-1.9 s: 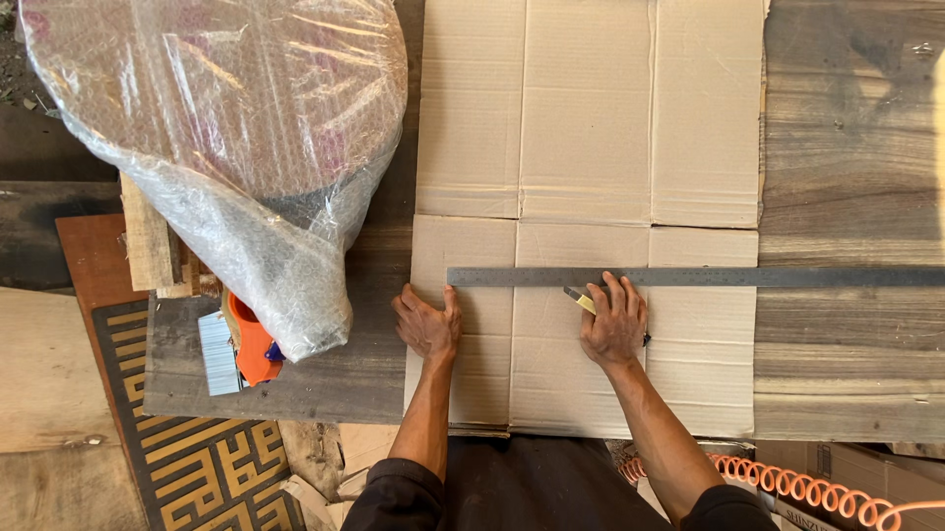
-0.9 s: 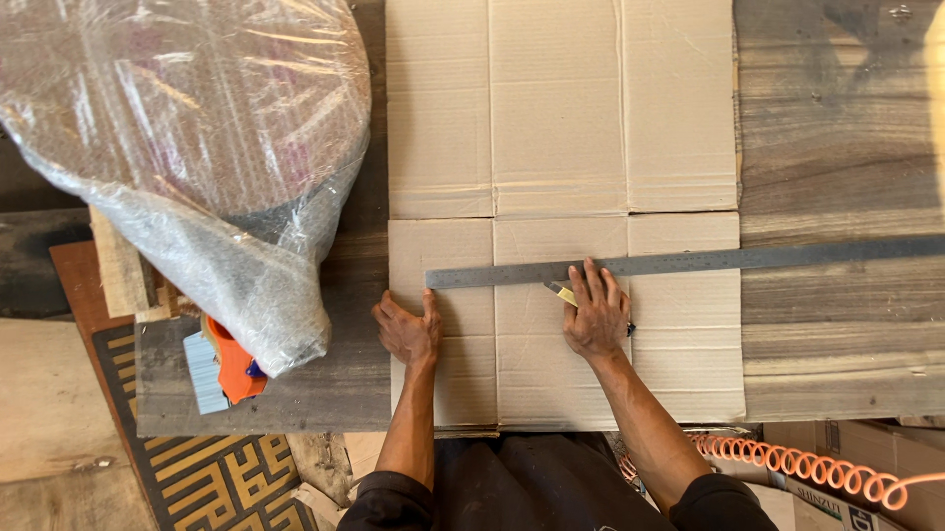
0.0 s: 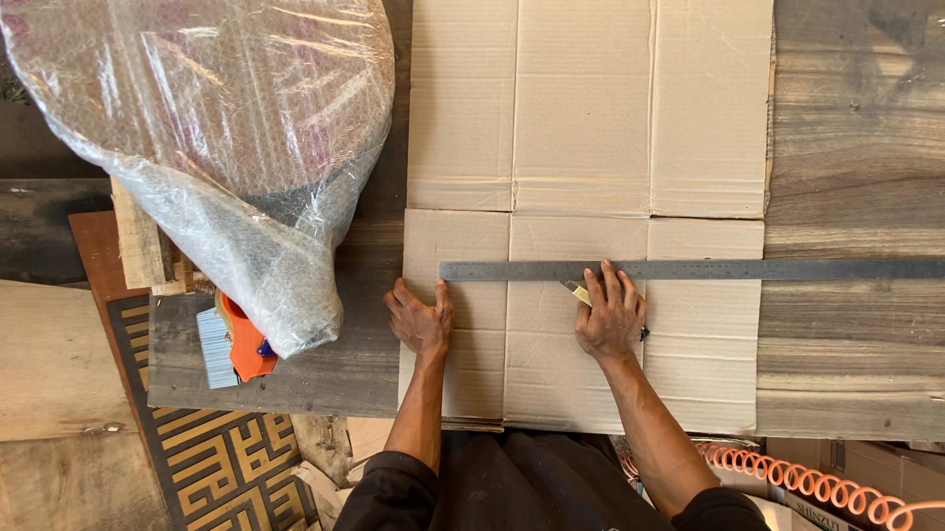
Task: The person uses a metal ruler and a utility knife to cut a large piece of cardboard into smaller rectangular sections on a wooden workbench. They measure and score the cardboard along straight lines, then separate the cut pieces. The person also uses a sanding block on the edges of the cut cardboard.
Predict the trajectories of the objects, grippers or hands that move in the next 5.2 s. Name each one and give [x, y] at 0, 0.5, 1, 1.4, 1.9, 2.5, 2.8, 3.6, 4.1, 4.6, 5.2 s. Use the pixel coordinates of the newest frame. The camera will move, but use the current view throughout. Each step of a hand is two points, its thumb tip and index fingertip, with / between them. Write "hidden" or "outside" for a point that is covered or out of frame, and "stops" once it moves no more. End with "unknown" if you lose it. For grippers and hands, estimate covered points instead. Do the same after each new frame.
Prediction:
flattened cardboard box: [582, 196] [582, 196] [582, 196] [582, 200] [583, 202] [593, 225] [633, 206] [601, 210] stops
long metal ruler: [701, 270] [701, 270] [701, 270] [701, 270] [715, 277] [712, 285] [702, 277] [698, 290] [697, 291] [687, 294] [687, 294]
yellow utility knife: [585, 298] [586, 299] [588, 300] [587, 295] [589, 292] [599, 304] [621, 304] [573, 322] [574, 315] [641, 278] [642, 262]
left hand: [441, 285]/[402, 282] [448, 289]/[402, 282] [429, 327]/[416, 340] [423, 318]/[415, 335] [423, 312]/[418, 331] [426, 342]/[438, 350] [421, 312]/[429, 327] [432, 303]/[424, 308] [443, 331]/[428, 297] [531, 323]/[519, 260] [536, 309]/[514, 250]
right hand: [583, 301]/[587, 273] [586, 303]/[587, 276] [586, 303]/[590, 273] [588, 299]/[591, 269] [588, 294]/[592, 268] [587, 311]/[591, 281] [606, 302]/[612, 270] [559, 321]/[558, 299] [562, 316]/[562, 294] [644, 295]/[638, 264] [649, 274]/[645, 271]

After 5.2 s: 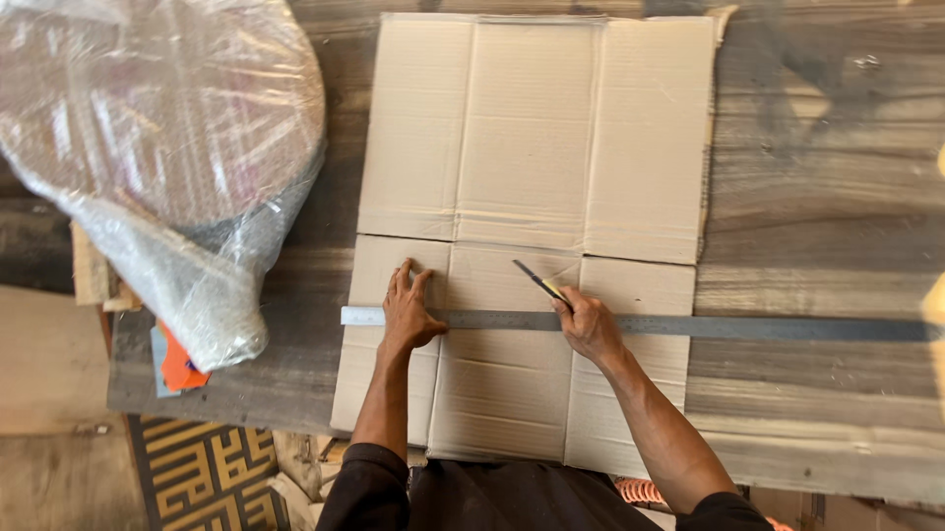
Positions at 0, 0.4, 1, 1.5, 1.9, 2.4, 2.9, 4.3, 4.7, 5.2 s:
flattened cardboard box: [520, 240] [520, 240] [510, 237] [501, 241] [499, 233] [506, 235] [506, 231] [508, 235] [506, 234] [503, 229]
yellow utility knife: [551, 291] [545, 287] [515, 289] [416, 296] [384, 309] [368, 318] [371, 315] [379, 318] [375, 321] [374, 325]
left hand: [448, 332]/[430, 275] [411, 308]/[373, 280] [367, 287]/[344, 286] [361, 282]/[355, 281] [353, 278]/[351, 284] [360, 280]/[360, 286] [363, 281]/[361, 288] [364, 281]/[361, 286] [362, 280]/[357, 287] [358, 276]/[354, 282]
right hand: [556, 302]/[554, 299] [548, 298]/[548, 296] [517, 299]/[524, 300] [422, 308]/[429, 311] [379, 321]/[388, 323] [356, 326]/[365, 333] [358, 323]/[374, 330] [366, 309]/[378, 325] [367, 320]/[375, 341] [366, 336]/[376, 353]

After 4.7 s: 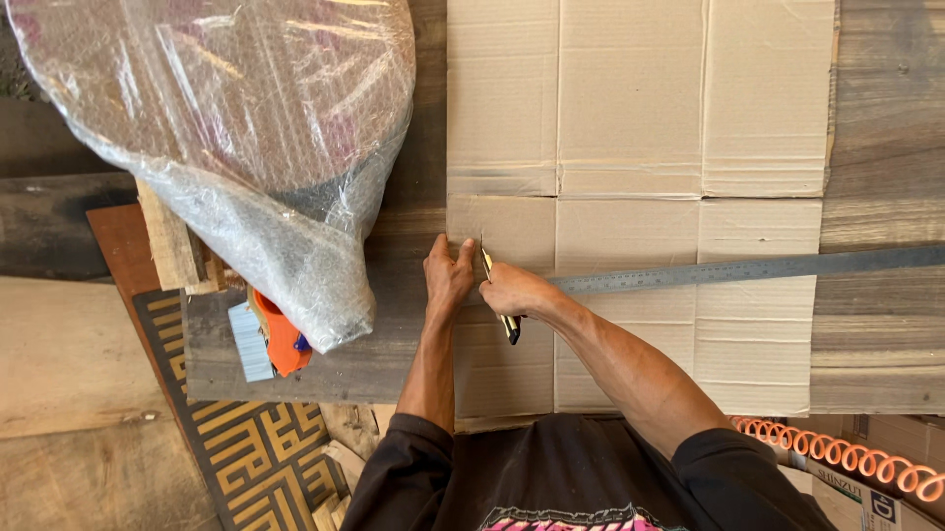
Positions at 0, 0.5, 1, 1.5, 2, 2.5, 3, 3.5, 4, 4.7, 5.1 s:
yellow utility knife: [495, 286] [494, 291] [528, 295] [502, 258] [510, 249] [524, 225] [516, 234] [491, 225] [481, 228] [480, 230] [467, 232]
left hand: [468, 243]/[460, 251] [466, 239]/[457, 246] [471, 237]/[465, 245] [476, 197]/[473, 205] [469, 198]/[470, 210] [464, 201]/[466, 214] [467, 234]/[466, 241] [458, 235]/[462, 244] [454, 237]/[462, 246] [448, 234]/[458, 250] [447, 237]/[458, 253]
right hand: [486, 286]/[495, 307] [489, 303]/[497, 320] [521, 300]/[524, 314] [492, 258]/[499, 268] [510, 259]/[513, 265] [530, 228]/[540, 238] [526, 244]/[530, 247] [498, 233]/[515, 233] [495, 232]/[503, 236] [497, 231]/[504, 238] [483, 235]/[487, 239]

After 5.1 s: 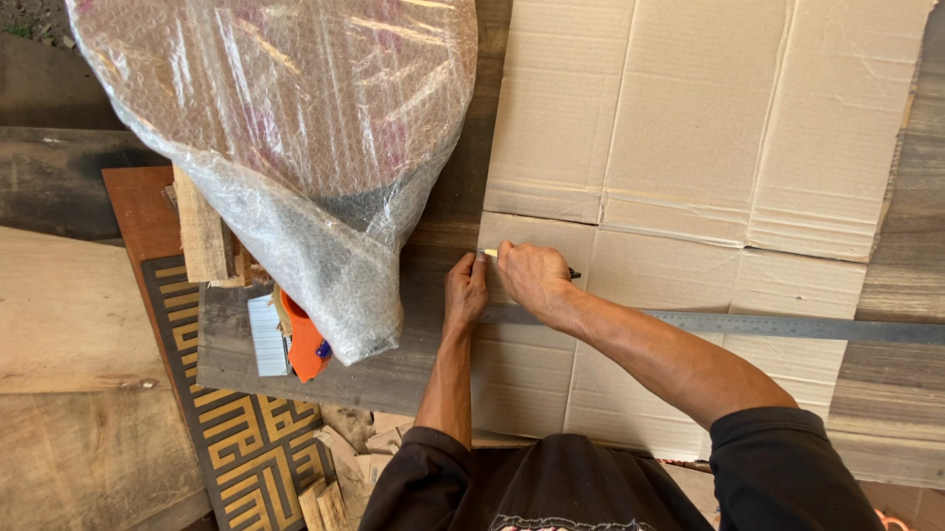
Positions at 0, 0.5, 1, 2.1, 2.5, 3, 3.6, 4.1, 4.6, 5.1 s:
yellow utility knife: [499, 254] [515, 257] [532, 258] [566, 274] [561, 268] [554, 268] [558, 266] [548, 266] [539, 266] [548, 266]
left hand: [478, 256]/[487, 274] [480, 257]/[489, 272] [479, 253]/[489, 269] [527, 276]/[506, 262] [526, 275]/[505, 262] [526, 273]/[505, 262] [524, 275]/[503, 259] [523, 274]/[504, 258] [522, 274]/[501, 259] [516, 275]/[496, 263]
right hand: [515, 260]/[519, 263] [530, 262]/[537, 266] [548, 265]/[555, 271] [572, 279]/[588, 285] [577, 278]/[586, 280] [571, 276]/[581, 280] [576, 270]/[583, 277] [567, 270]/[573, 277] [556, 271]/[562, 277] [564, 272]/[566, 279]

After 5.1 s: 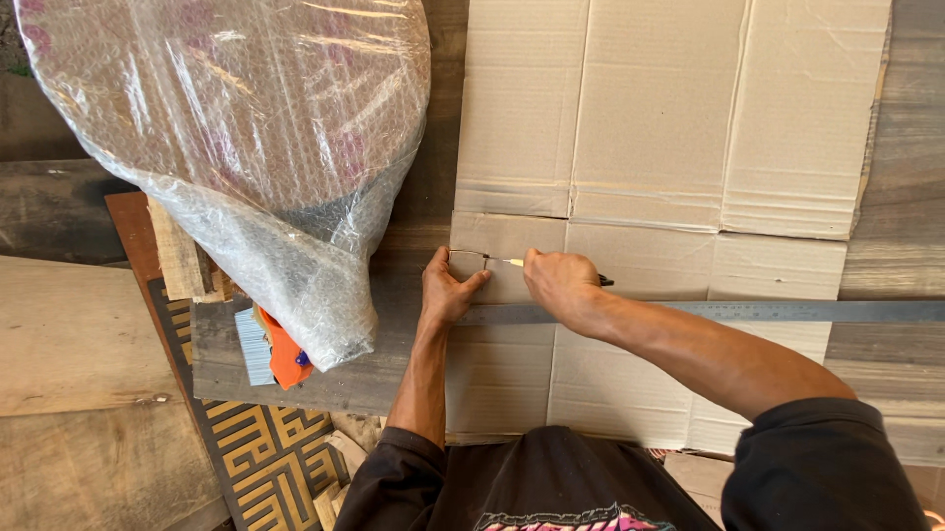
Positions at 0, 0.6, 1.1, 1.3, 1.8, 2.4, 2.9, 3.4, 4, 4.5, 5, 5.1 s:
yellow utility knife: [521, 263] [529, 261] [546, 261] [572, 262] [604, 268] [608, 274] [613, 280] [671, 288] [724, 285] [730, 285] [762, 288] [760, 289]
left hand: [487, 274]/[468, 263] [493, 272]/[473, 258] [496, 272]/[476, 257] [495, 271]/[475, 257] [497, 275]/[475, 259] [574, 262]/[554, 234] [619, 256]/[573, 243] [645, 267]/[597, 259] [655, 260]/[610, 249] [663, 245]/[614, 254] [659, 247]/[613, 247] [654, 244]/[610, 239]
right hand: [538, 267]/[540, 274] [549, 261]/[553, 269] [569, 263]/[571, 269] [596, 264]/[597, 270] [627, 273]/[628, 278] [609, 282]/[627, 285] [610, 281]/[631, 289] [670, 293]/[694, 298] [723, 290]/[745, 296] [727, 288]/[750, 296] [759, 292]/[782, 300] [756, 294]/[777, 302]

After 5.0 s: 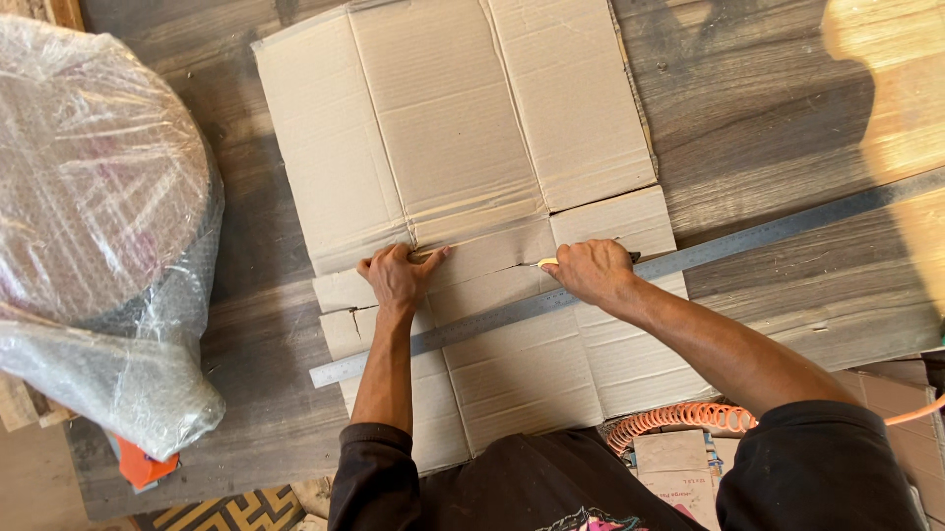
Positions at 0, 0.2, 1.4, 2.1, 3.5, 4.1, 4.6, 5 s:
yellow utility knife: [554, 261] [551, 263] [652, 300] [634, 260] [619, 243] [606, 256] [589, 257] [585, 262]
left hand: [450, 252]/[416, 263] [448, 250]/[415, 256] [628, 253]/[660, 209] [645, 218]/[652, 215] [651, 213]/[654, 212] [651, 212]/[653, 212] [651, 219]/[656, 217] [626, 220]/[628, 190]
right hand: [549, 265]/[576, 267] [546, 269]/[571, 270] [637, 300]/[636, 305] [622, 262]/[621, 272] [602, 244]/[598, 253] [585, 262]/[591, 266] [573, 262]/[565, 277] [565, 265]/[560, 278]

